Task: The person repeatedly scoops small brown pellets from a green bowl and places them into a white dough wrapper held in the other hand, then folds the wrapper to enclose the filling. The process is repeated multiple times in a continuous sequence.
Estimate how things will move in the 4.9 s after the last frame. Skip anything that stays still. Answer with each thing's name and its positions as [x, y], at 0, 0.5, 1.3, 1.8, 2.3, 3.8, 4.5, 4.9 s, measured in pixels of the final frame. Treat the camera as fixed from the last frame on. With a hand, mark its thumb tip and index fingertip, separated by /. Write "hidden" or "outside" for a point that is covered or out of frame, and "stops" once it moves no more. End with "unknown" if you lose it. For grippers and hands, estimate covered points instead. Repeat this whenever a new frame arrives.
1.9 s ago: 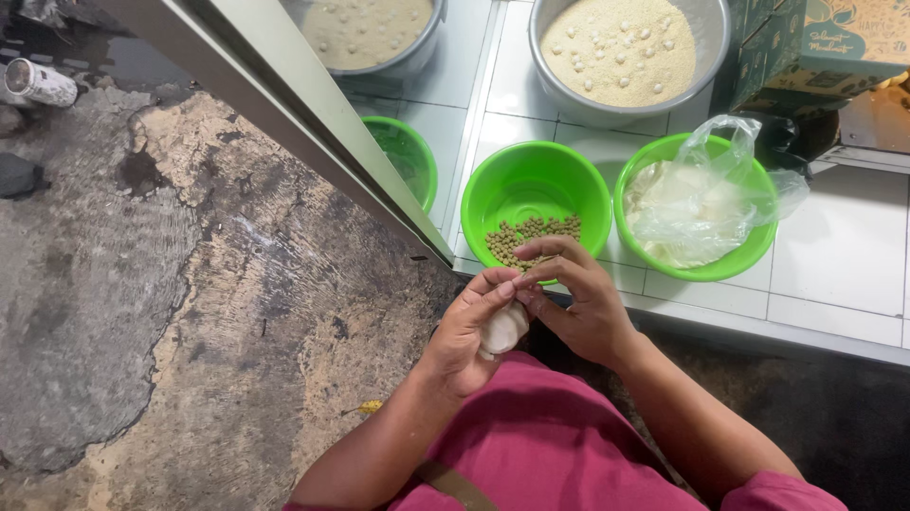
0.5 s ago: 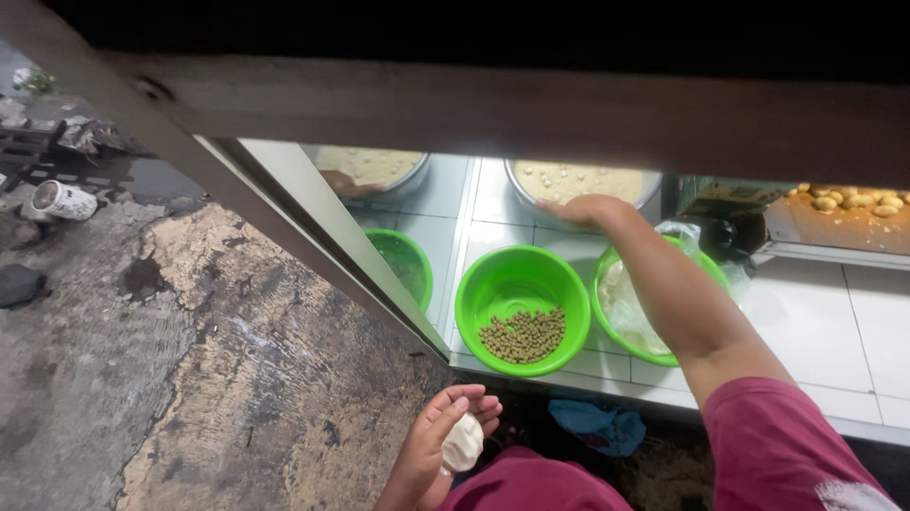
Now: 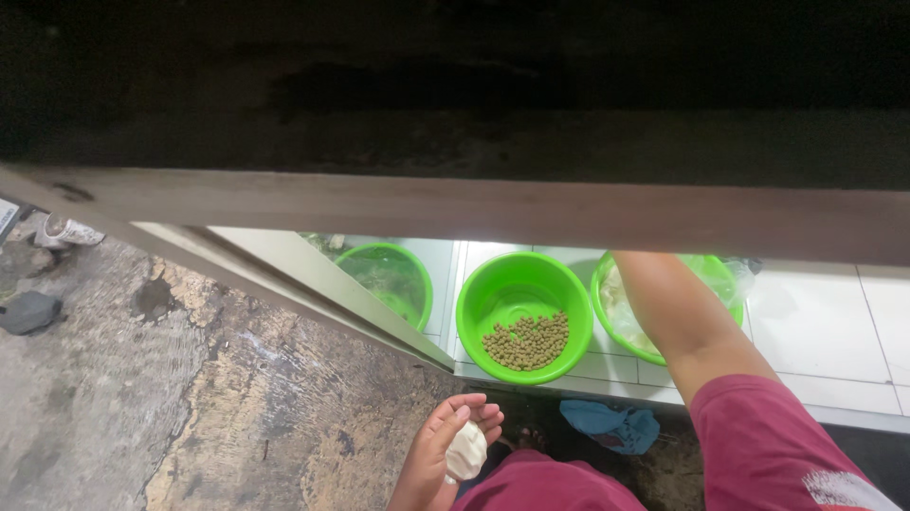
white dough lump: [466, 450] [483, 445] [490, 450] [498, 445] [505, 440] [490, 402] [449, 409] [444, 413]
left hand: [463, 408]/[479, 399] [483, 404]/[499, 396] [492, 410]/[508, 405] [470, 410]/[485, 405] [502, 413]/[515, 408] [499, 371]/[504, 367] [467, 383]/[475, 364] [464, 392]/[469, 376]
right hand: [558, 183]/[576, 183] [567, 194]/[581, 183] [493, 295]/[495, 274] unknown

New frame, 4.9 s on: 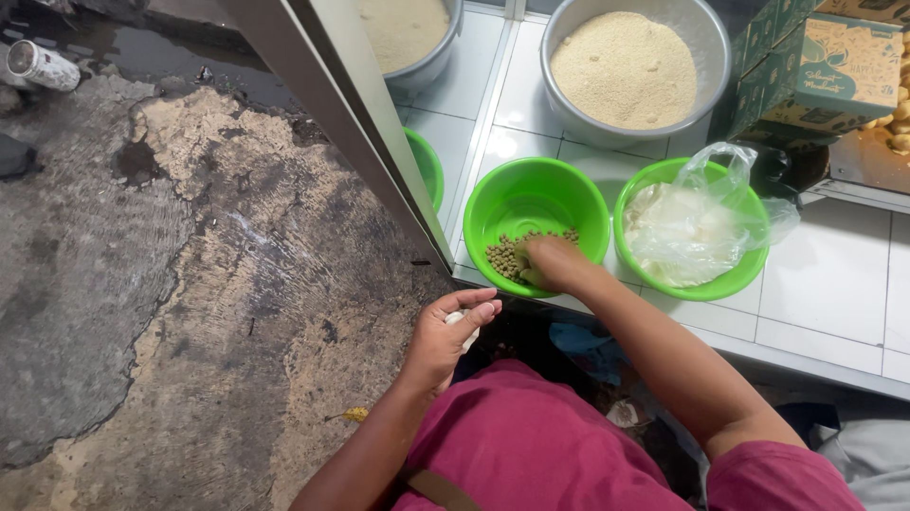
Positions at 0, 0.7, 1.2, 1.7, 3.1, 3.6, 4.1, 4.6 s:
white dough lump: [464, 328] [506, 327] [525, 337] [518, 333] [503, 328] [487, 335] [476, 326] [474, 331]
left hand: [487, 310]/[493, 295] [518, 291]/[527, 283] [538, 294]/[551, 286] [535, 298]/[547, 280] [514, 291]/[521, 286] [504, 291]/[511, 289] [499, 304]/[507, 291] [496, 309]/[504, 296]
right hand: [530, 272]/[529, 268] [539, 301]/[537, 286] [552, 312]/[555, 290] [555, 316]/[548, 293] [534, 311]/[528, 292] [545, 296]/[530, 281] [541, 253]/[539, 247] [523, 272]/[522, 267]

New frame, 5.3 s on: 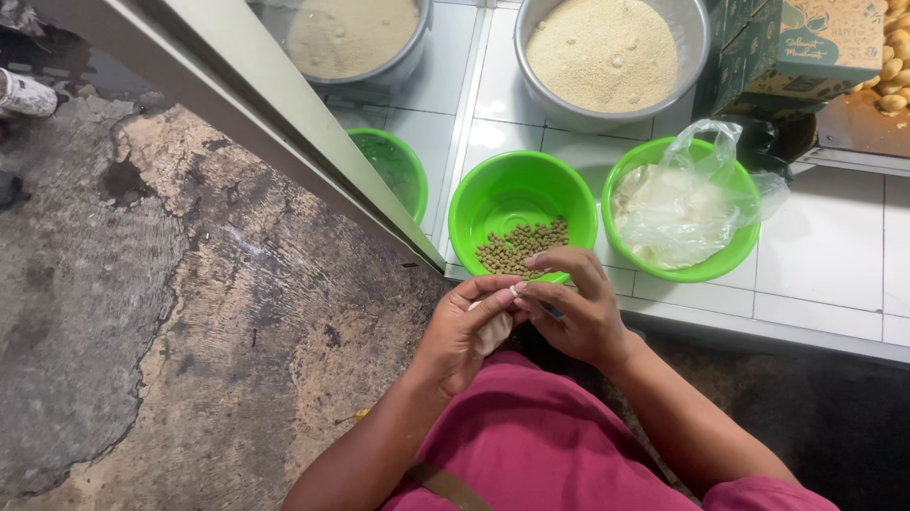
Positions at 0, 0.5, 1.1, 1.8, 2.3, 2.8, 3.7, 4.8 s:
white dough lump: [492, 329] [501, 335] [504, 338] [504, 285] [479, 299] [483, 297] [470, 320] [489, 327]
left hand: [503, 294]/[511, 281] [509, 287]/[527, 279] [515, 305]/[532, 288] [506, 268]/[525, 263] [473, 268]/[503, 268] [501, 287]/[505, 277] [487, 293]/[500, 278] [502, 290]/[512, 279]
right hand: [521, 297]/[523, 284] [522, 304]/[527, 281] [537, 296]/[537, 280] [518, 288]/[498, 274] [518, 287]/[508, 268] [522, 291]/[520, 276] [538, 250]/[537, 244] [518, 300]/[520, 282]

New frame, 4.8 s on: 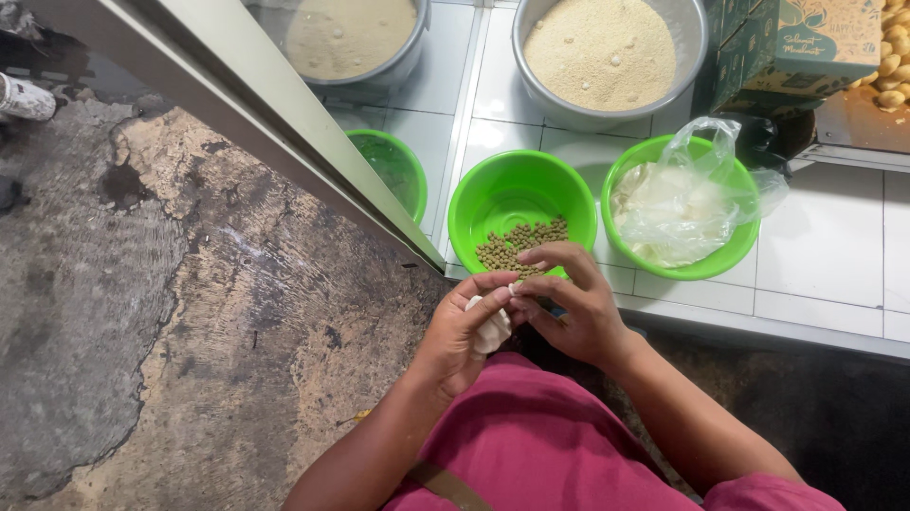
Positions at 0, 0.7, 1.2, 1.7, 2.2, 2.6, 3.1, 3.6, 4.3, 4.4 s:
white dough lump: [489, 326] [502, 328] [517, 333] [506, 279] [512, 297] [497, 296] [489, 313] [475, 316] stops
left hand: [502, 290]/[512, 279] [512, 287]/[528, 270] [519, 292]/[551, 286] [509, 270]/[517, 248] [507, 271]/[525, 268] [509, 275]/[510, 264] [498, 283]/[509, 269] [494, 300]/[498, 281] [481, 284]/[489, 263] [483, 282]/[488, 261]
right hand: [518, 300]/[520, 282] [527, 305]/[528, 286] [585, 240]/[605, 203] [524, 292]/[512, 270] [544, 282]/[542, 264] [534, 285]/[533, 269] [526, 292]/[522, 270] [536, 238]/[538, 217] [532, 235]/[534, 232] [518, 247]/[518, 240]

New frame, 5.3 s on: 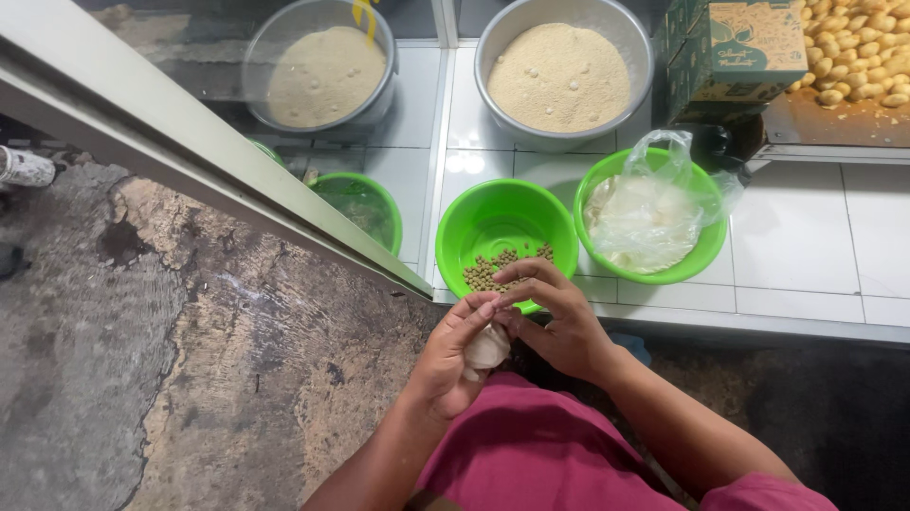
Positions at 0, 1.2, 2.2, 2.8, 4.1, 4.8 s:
white dough lump: [486, 348] [476, 340] [462, 322] [470, 333] [453, 338] [463, 333]
left hand: [484, 304]/[495, 298] [502, 324]/[520, 305] [478, 305]/[479, 295] [485, 307]/[493, 287] [458, 307]/[468, 296] [466, 300]/[471, 287]
right hand: [502, 321]/[498, 301] [558, 249]/[541, 231] [496, 312]/[486, 297] [507, 304]/[500, 289] [514, 276]/[507, 272] [482, 308]/[475, 294]

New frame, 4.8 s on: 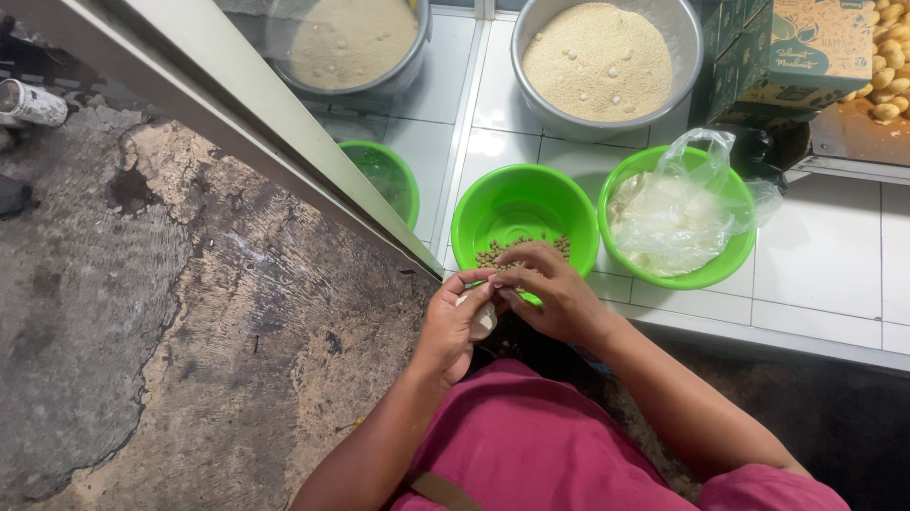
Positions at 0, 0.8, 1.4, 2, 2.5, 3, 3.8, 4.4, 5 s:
white dough lump: [481, 318] [491, 319] [495, 326] [494, 308] [489, 292] [474, 305] [473, 311] [466, 320] [469, 323]
left hand: [486, 284]/[493, 272] [497, 280]/[508, 272] [491, 281]/[510, 273] [513, 297]/[530, 273] [470, 266]/[497, 264] [492, 290]/[495, 280] [495, 289]/[507, 278] [486, 299]/[492, 284] [477, 291]/[482, 270]
right hand: [504, 294]/[500, 280] [519, 293]/[516, 277] [514, 296]/[508, 272] [567, 231]/[548, 220] [512, 291]/[505, 276] [509, 301]/[504, 283] [513, 297]/[516, 283] [544, 227]/[542, 222] [504, 265]/[501, 254]

